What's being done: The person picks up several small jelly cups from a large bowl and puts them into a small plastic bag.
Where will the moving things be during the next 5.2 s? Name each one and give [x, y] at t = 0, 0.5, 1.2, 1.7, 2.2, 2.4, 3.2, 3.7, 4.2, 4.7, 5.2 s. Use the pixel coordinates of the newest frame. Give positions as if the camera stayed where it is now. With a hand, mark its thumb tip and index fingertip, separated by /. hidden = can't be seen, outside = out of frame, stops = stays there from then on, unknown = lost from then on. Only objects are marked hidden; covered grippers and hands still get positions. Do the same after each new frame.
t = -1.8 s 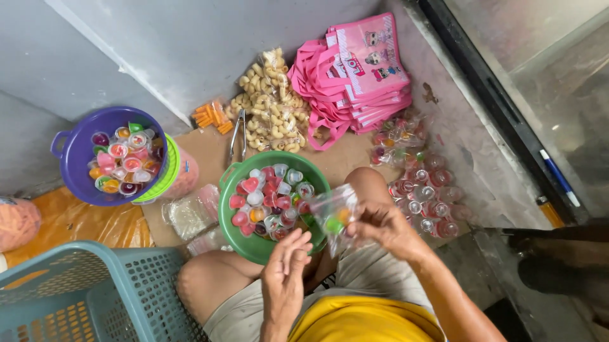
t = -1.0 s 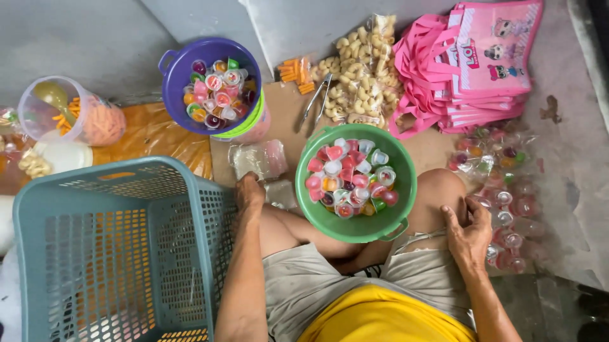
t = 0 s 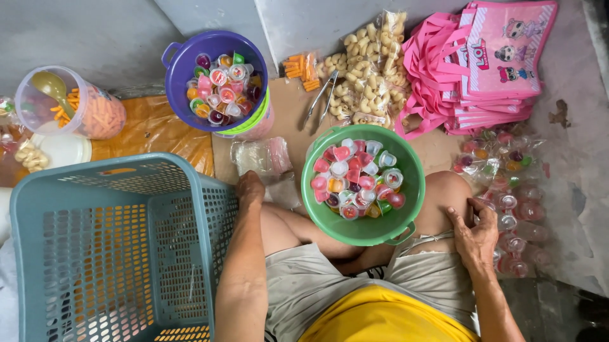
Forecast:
small clear zip bag: hidden [239, 179] [306, 234] [293, 226] [295, 220] [309, 219] [281, 225] [293, 223] [303, 230] [284, 227] [286, 226]
red jelly cup: hidden hidden hidden hidden [344, 227] [339, 226] [292, 219] [304, 215] [315, 222] [288, 221] [290, 217]
orange jelly cup: [335, 185] [335, 185] [335, 185] [335, 185] [335, 185] [335, 185] [328, 198] [347, 211] [339, 226] [304, 228] [309, 221]
left hand: [255, 184]/[254, 184] [254, 189]/[244, 185] [330, 248]/[315, 235] [313, 232]/[306, 233] [314, 223]/[311, 219] [331, 231]/[325, 220] [296, 234]/[289, 219] [311, 230]/[306, 218] [322, 238]/[314, 224] [314, 241]/[294, 216] [294, 234]/[297, 218]
right hand: [448, 208]/[470, 200] [457, 215]/[478, 207] [346, 241]/[348, 224] [351, 193]/[353, 174] [348, 241]/[348, 223] [345, 239]/[343, 224] [333, 196]/[331, 182] [352, 235]/[352, 214] [341, 238]/[332, 228] [355, 212]/[350, 197] [355, 214]/[351, 211]

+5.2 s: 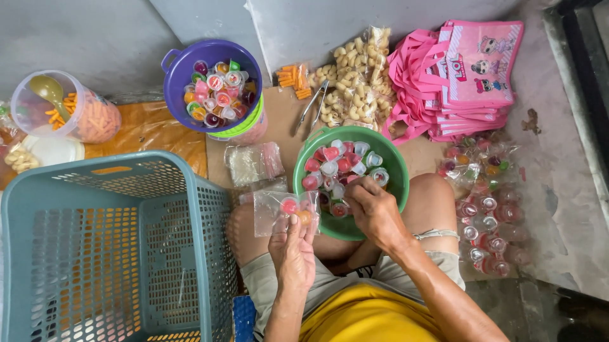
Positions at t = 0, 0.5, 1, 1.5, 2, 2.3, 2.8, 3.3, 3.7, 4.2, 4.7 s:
small clear zip bag: [285, 213] [298, 211] [303, 210] [303, 210] [307, 214] [306, 213] [306, 217] [333, 217] [338, 210] [345, 209] [346, 214]
red jelly cup: [289, 205] [302, 205] [307, 204] [306, 204] [302, 209] [302, 208] [301, 218] [330, 228] [336, 225] [343, 226] [346, 228]
orange jelly cup: [304, 216] [314, 218] [312, 219] [311, 220] [310, 221] [313, 219] [316, 222] [344, 222] [347, 215] [354, 217] [358, 217]
white jelly cup: hidden [327, 209] [334, 208] [332, 207] [323, 208] [321, 204] [316, 208] [329, 219] [333, 214] [339, 216] [343, 217]
left hand: [294, 220]/[296, 206] [313, 221]/[303, 238] [317, 220]/[314, 215] [317, 221]/[311, 210] [322, 223]/[317, 217] [322, 223]/[321, 216] [318, 228]/[306, 200] [328, 212]/[329, 205] [328, 204]/[334, 201] [334, 205]/[339, 203] [339, 204]/[342, 204]
right hand: [350, 200]/[347, 198] [337, 232]/[339, 217] [341, 223]/[343, 207] [338, 220]/[339, 208] [340, 214]/[328, 204] [330, 222]/[325, 216] [337, 217]/[329, 209] [347, 206]/[352, 190] [358, 195]/[365, 185] [356, 196]/[366, 186] [353, 199]/[364, 185]

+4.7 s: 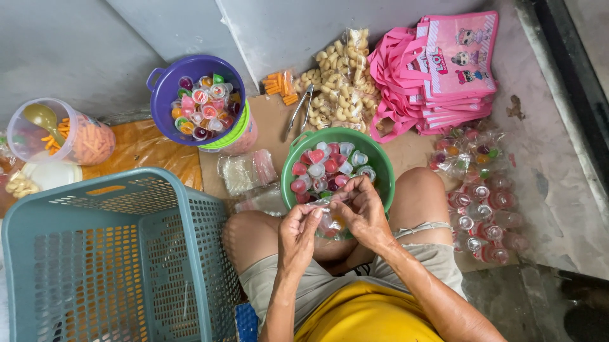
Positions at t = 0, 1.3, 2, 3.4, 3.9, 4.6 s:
small clear zip bag: [328, 219] [324, 219] [335, 228] [361, 217] [388, 236] [380, 238]
red jelly cup: [329, 233] hidden hidden hidden [395, 254] [375, 252]
orange jelly cup: [339, 221] [335, 224] [343, 234] [372, 226] [398, 233] [388, 245]
white jelly cup: [325, 222] [320, 225] [331, 233] [355, 224] [379, 237] [371, 241]
left hand: [320, 209]/[324, 210] [310, 214]/[293, 201] [328, 222]/[329, 219] [363, 241]/[347, 208] [370, 232]/[369, 215] [367, 231]/[365, 222]
right hand: [334, 204]/[345, 189] [338, 206]/[353, 197] [336, 221]/[344, 208] [372, 228]/[371, 215] [396, 248]/[390, 229] [392, 247]/[385, 231]

